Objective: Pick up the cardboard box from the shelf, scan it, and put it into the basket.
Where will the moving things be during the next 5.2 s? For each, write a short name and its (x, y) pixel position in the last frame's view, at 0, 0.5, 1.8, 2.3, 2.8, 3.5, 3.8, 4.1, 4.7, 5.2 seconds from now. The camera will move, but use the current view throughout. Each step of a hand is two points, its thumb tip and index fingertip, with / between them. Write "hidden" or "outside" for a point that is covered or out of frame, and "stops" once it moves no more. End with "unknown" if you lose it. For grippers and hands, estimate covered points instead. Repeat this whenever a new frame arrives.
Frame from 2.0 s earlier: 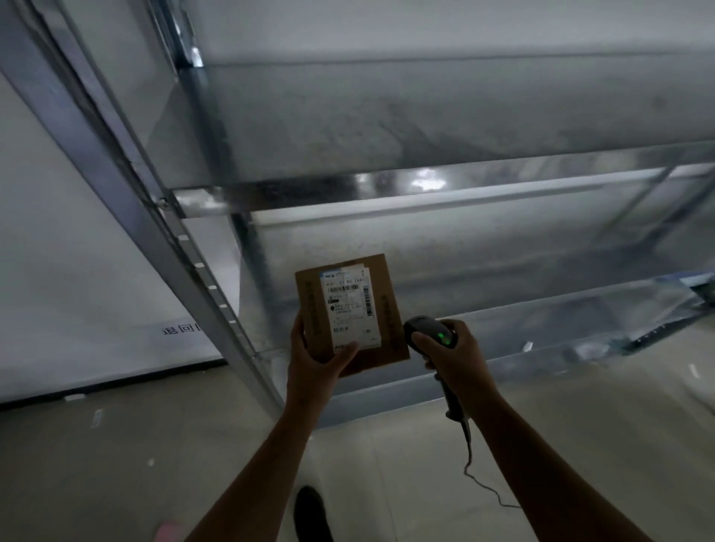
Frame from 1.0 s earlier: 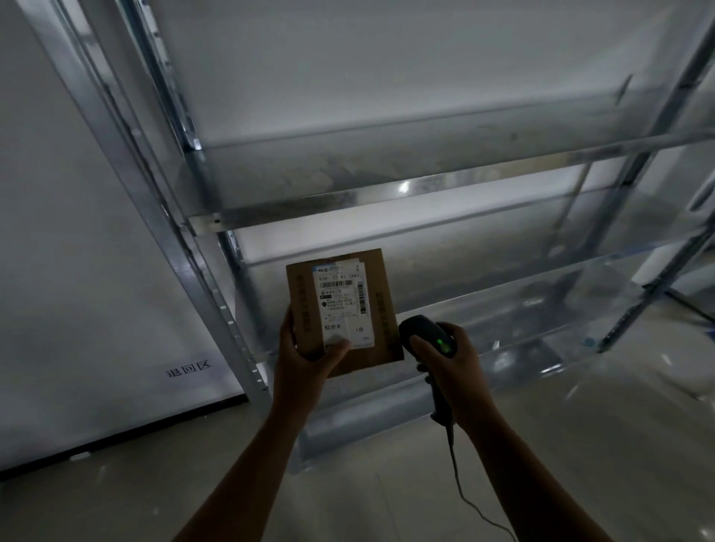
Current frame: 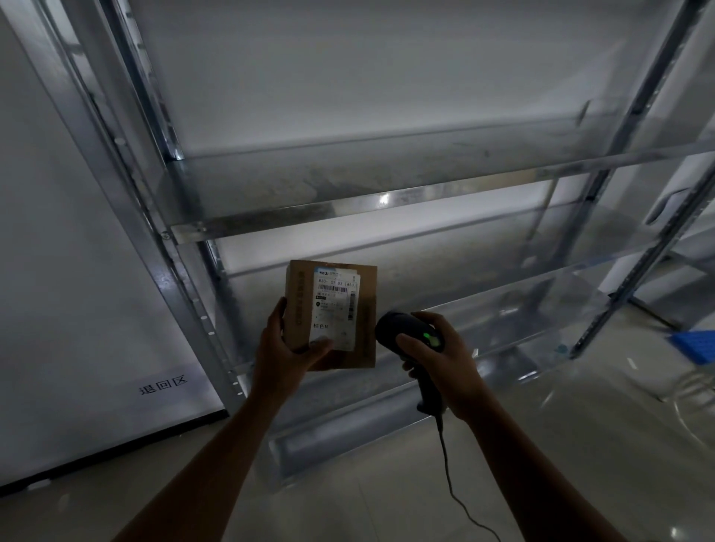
brown cardboard box with white shipping label: (331, 313) (328, 323) (312, 353) (345, 364) (442, 333) (612, 294) (657, 263) (706, 249) outside outside
black corded barcode scanner gun: (412, 339) (404, 341) (392, 373) (430, 397) (520, 373) (695, 349) outside outside outside outside
left hand: (332, 341)/(299, 302) (329, 351)/(288, 306) (317, 383)/(275, 340) (338, 397)/(313, 353) (438, 357)/(409, 314) (602, 312)/(577, 278) (644, 274)/(623, 250) (688, 258)/(674, 239) outside outside
right hand: (403, 343)/(406, 322) (392, 344)/(396, 327) (380, 383)/(387, 358) (414, 401)/(431, 378) (507, 375)/(525, 358) (678, 343)/(707, 336) outside outside outside outside

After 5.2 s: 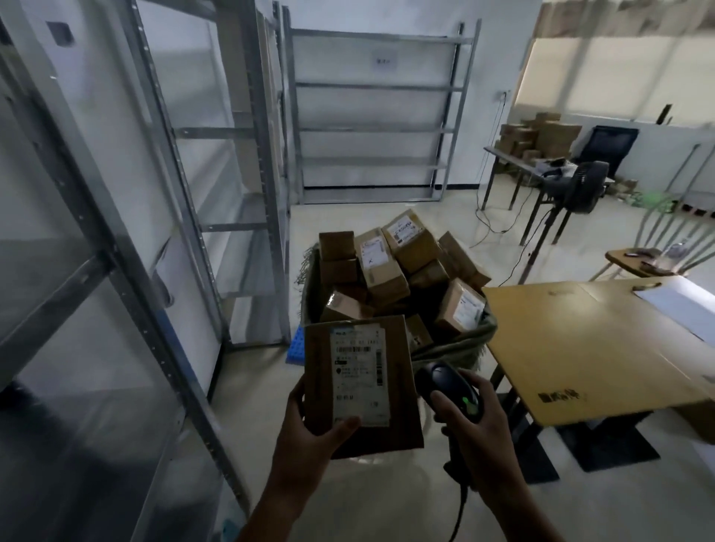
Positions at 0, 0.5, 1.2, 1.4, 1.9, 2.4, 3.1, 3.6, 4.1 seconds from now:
brown cardboard box with white shipping label: (362, 386) (352, 309) (367, 262) (380, 254) (387, 255) (381, 265) (378, 267) (374, 276) (369, 291)
black corded barcode scanner gun: (450, 394) (412, 296) (421, 249) (423, 240) (415, 229) (412, 231) (414, 239) (410, 238) (407, 245)
left hand: (360, 420)/(316, 374) (344, 301)/(319, 284) (370, 236)/(348, 237) (374, 229)/(354, 234) (367, 230)/(348, 229) (362, 235)/(346, 233) (363, 236)/(349, 227) (365, 235)/(355, 226) (363, 241)/(353, 232)
right hand: (435, 401)/(452, 372) (398, 300)/(415, 286) (411, 247)/(425, 244) (413, 236)/(428, 235) (405, 225)/(421, 225) (402, 228)/(420, 228) (401, 235)/(421, 234) (399, 235)/(418, 233) (396, 242)/(415, 240)

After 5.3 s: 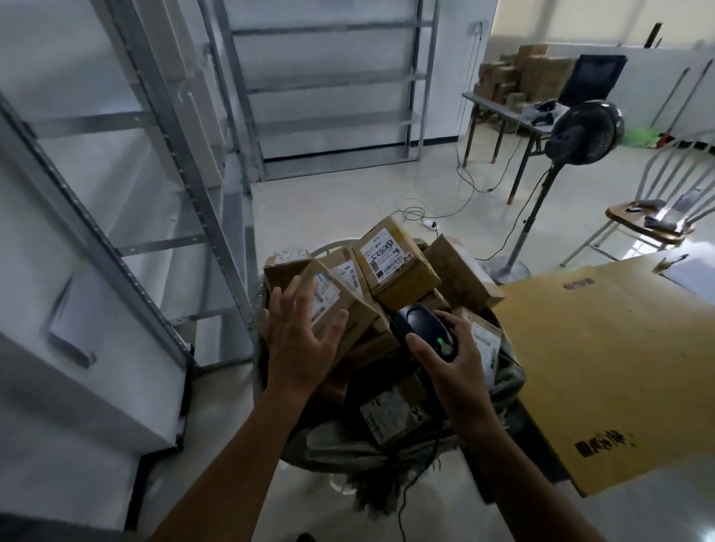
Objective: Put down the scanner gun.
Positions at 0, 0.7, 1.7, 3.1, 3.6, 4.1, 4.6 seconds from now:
brown cardboard box with white shipping label: (331, 307) (315, 310) (315, 310) hidden hidden hidden hidden
black corded barcode scanner gun: (425, 333) (386, 478) outside outside outside outside outside
left hand: (341, 310)/(314, 280) (267, 532)/(213, 475) outside outside outside outside outside
right hand: (409, 340)/(429, 315) (367, 521)/(379, 436) outside outside outside outside outside

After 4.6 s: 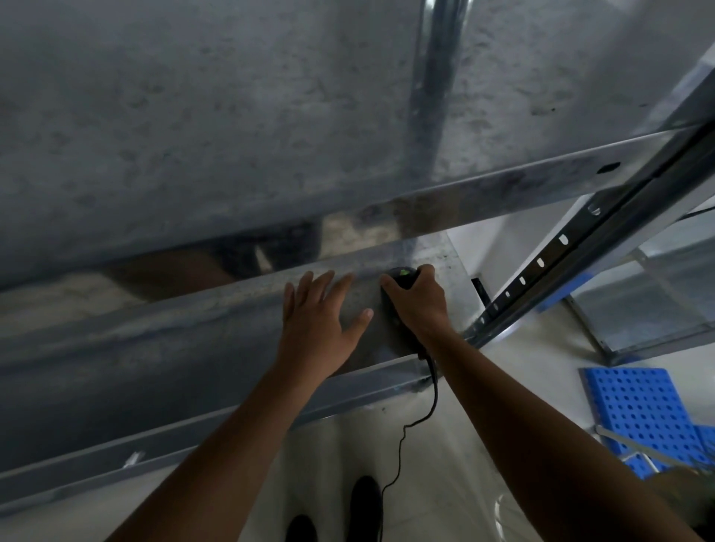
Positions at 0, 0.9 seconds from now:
left hand: (367, 305)/(349, 268) (349, 318)/(334, 283)
right hand: (382, 276)/(407, 273) (370, 266)/(405, 264)

